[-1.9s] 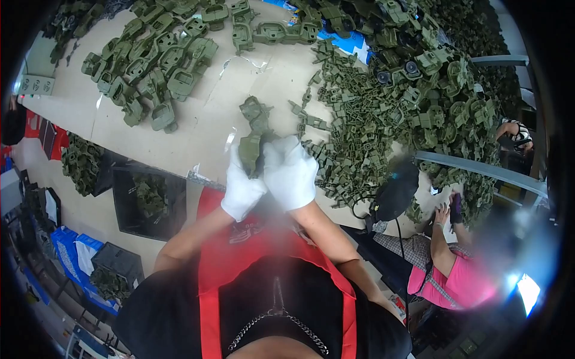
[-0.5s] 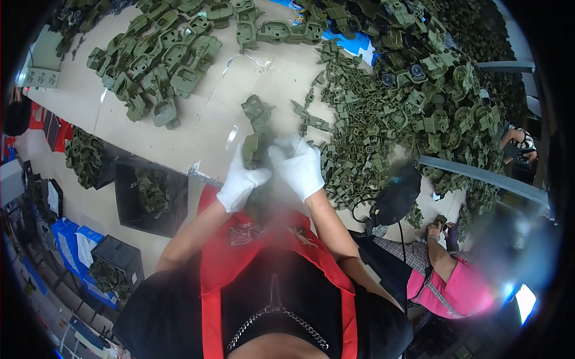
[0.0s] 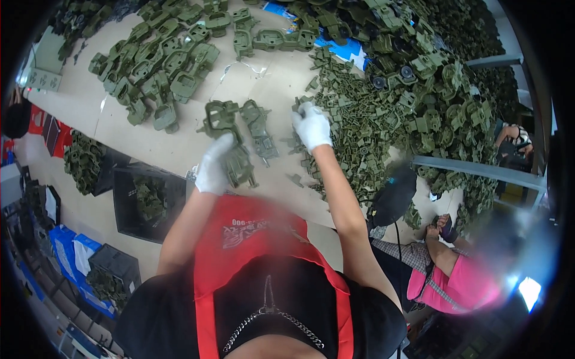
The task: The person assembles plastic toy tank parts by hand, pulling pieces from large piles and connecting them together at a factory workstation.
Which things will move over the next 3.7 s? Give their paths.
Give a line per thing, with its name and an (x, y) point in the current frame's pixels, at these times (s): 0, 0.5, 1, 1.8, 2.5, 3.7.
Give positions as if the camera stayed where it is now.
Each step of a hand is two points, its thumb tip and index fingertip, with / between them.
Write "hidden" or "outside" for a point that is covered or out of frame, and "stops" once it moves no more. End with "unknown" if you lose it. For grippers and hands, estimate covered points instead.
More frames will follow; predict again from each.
green toy chassis body: (228, 142) (225, 145) (219, 147) (217, 151) (190, 148) (198, 148)
green toy chassis cover: (259, 131) (259, 131) (259, 131) (259, 131) (227, 148) (205, 135)
left hand: (228, 137)/(240, 134) (239, 153)/(238, 133) (234, 158)/(235, 140) (226, 155)/(228, 144) (172, 145)/(196, 132) (216, 149)/(222, 120)
right hand: (294, 114)/(301, 110) (267, 169)/(274, 161) (252, 181)/(260, 167) (241, 175)/(243, 166) (227, 149)/(230, 136) (252, 160)/(257, 123)

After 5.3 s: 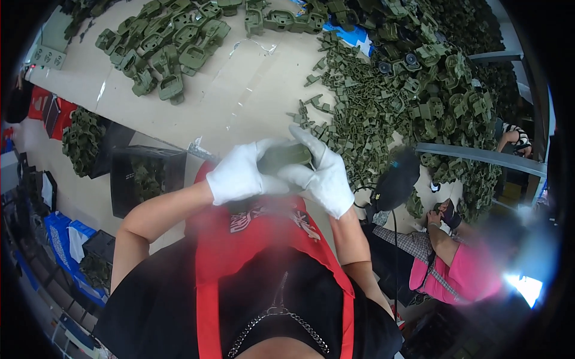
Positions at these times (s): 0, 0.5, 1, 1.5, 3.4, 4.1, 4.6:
green toy chassis body: (274, 168) (281, 157) (272, 164) (265, 179) hidden hidden hidden
green toy chassis cover: (284, 156) (281, 147) (271, 155) (255, 172) hidden hidden hidden
green toy chassis body: (254, 15) (254, 15) (254, 15) (254, 15) (254, 15) (266, 53) (241, 126)
green toy chassis cover: hidden hidden hidden hidden hidden (264, 51) (247, 131)
left hand: (284, 185)/(282, 144) (259, 170)/(254, 133) (258, 172)/(246, 133) (256, 194)/(250, 155) (307, 120)/(294, 103) (268, 73)/(267, 58) (241, 148)/(244, 119)
right hand: (284, 167)/(290, 134) (321, 152)/(325, 125) (305, 155)/(319, 126) (263, 182)/(257, 164) (495, 110)/(489, 108) (318, 106)/(330, 85) (260, 137)/(256, 121)

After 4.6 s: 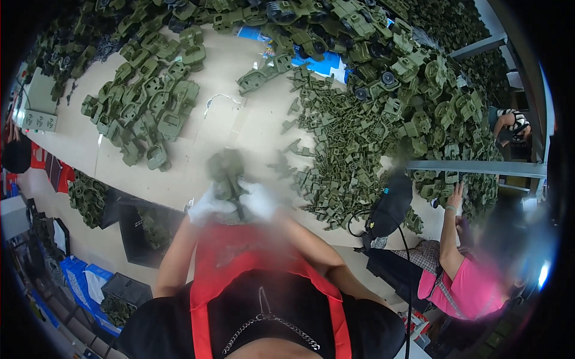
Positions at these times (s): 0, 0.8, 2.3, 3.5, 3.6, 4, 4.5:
green toy chassis body: (227, 184) (233, 187) (246, 201) (230, 215) (230, 215) (207, 197) (210, 190)
green toy chassis cover: (235, 184) (239, 145) (239, 145) (239, 145) (239, 145) (241, 148) (229, 182)
small green axle piece: (282, 167) (275, 151) (256, 173) hidden hidden hidden hidden
left hand: (229, 210)/(229, 178) (243, 187)/(238, 168) (251, 200)/(246, 176) (241, 229)/(243, 218) (241, 233)/(241, 218) (207, 197)/(208, 183) (193, 195)/(210, 163)
right hand: (247, 192)/(241, 176) (270, 164)/(271, 148) (267, 168)/(270, 162) (251, 236)/(255, 233) (249, 236)/(253, 232) (244, 151)/(254, 141) (243, 192)/(233, 171)

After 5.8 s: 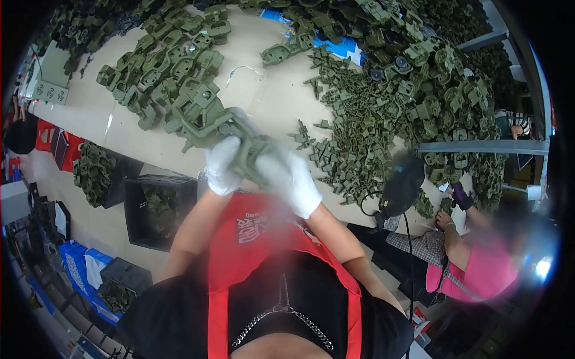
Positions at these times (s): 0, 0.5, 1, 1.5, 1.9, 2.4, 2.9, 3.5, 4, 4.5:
green toy chassis body: (220, 142) (270, 191) (274, 195) (279, 187) (279, 185) (271, 191) (283, 192) (288, 205) (319, 208) (345, 221)
green toy chassis cover: (226, 128) (280, 181) (281, 185) (287, 175) (287, 173) (281, 177) (282, 185) (276, 197) (312, 199) (331, 210)
left hand: (227, 138)/(236, 111) (272, 204)/(268, 165) (287, 214)/(280, 184) (286, 197)/(278, 162) (289, 204)/(282, 162) (286, 198)/(281, 163) (267, 196)/(257, 167) (282, 214)/(275, 187) (321, 217)/(314, 190) (343, 226)/(333, 200)
right hand: (255, 165)/(262, 135) (287, 203)/(277, 160) (281, 201)/(280, 171) (284, 192)/(287, 156) (283, 192)/(295, 145) (288, 179)/(289, 152) (314, 179)/(318, 158) (281, 206)/(277, 187) (316, 206)/(313, 188) (342, 216)/(335, 195)

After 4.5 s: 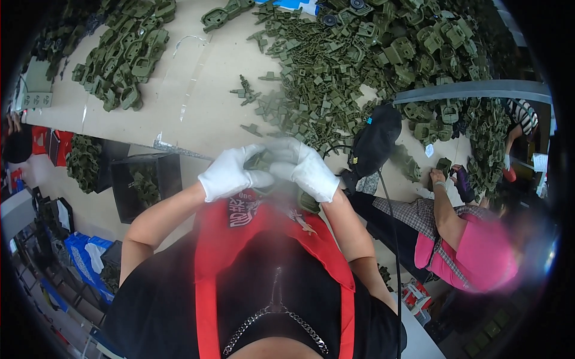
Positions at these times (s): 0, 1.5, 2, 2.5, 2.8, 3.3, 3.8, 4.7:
green toy chassis body: (279, 176) (265, 164) (277, 178) (294, 142) (310, 154) (399, 127) hidden hidden
green toy chassis cover: (267, 164) (258, 156) (265, 167) (299, 133) (317, 146) (404, 124) hidden hidden
green toy chassis body: (227, 12) (227, 12) (227, 12) (227, 12) (227, 12) (227, 12) (227, 12) (241, 60)
left hand: (271, 181)/(268, 153) (264, 177)/(264, 144) (269, 176)/(261, 151) (247, 183)/(258, 128) (301, 185)/(305, 132) (340, 130)/(345, 88) (273, 99)/(261, 86) (236, 96)/(231, 75)
right hand: (273, 170)/(267, 147) (270, 168)/(268, 145) (270, 170)/(267, 152) (317, 161)/(324, 113) (309, 178)/(312, 128) (408, 145)/(416, 130) (469, 133)/(458, 136) (241, 67)/(247, 56)

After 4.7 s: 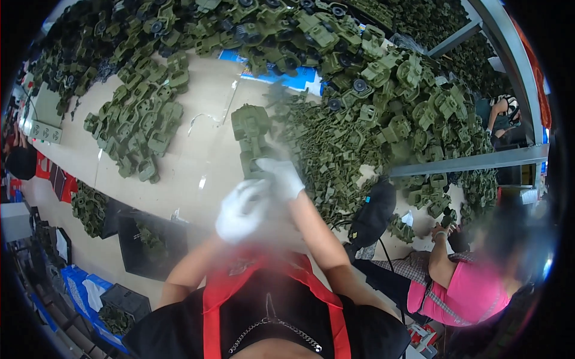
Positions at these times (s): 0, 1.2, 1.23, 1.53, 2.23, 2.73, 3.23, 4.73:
green toy chassis body: (253, 144) (229, 182) (229, 183) (227, 185) (225, 175) (205, 189) (209, 167) (201, 186)
green toy chassis cover: (253, 139) (225, 165) (224, 166) (232, 167) (229, 158) stops
left hand: (256, 196)/(252, 177) (210, 177)/(215, 147) (208, 174)/(219, 148) (216, 178)/(215, 154) (220, 167)/(210, 153) (184, 163)/(202, 153) (193, 169)/(202, 160) (202, 195)/(203, 176)
right hand: (257, 163)/(261, 147) (232, 149)/(238, 136) (221, 159)/(225, 141) (222, 162)/(230, 153) (221, 153)/(225, 153) (255, 127)/(267, 124) (222, 198)/(218, 187) (220, 200)/(221, 191)

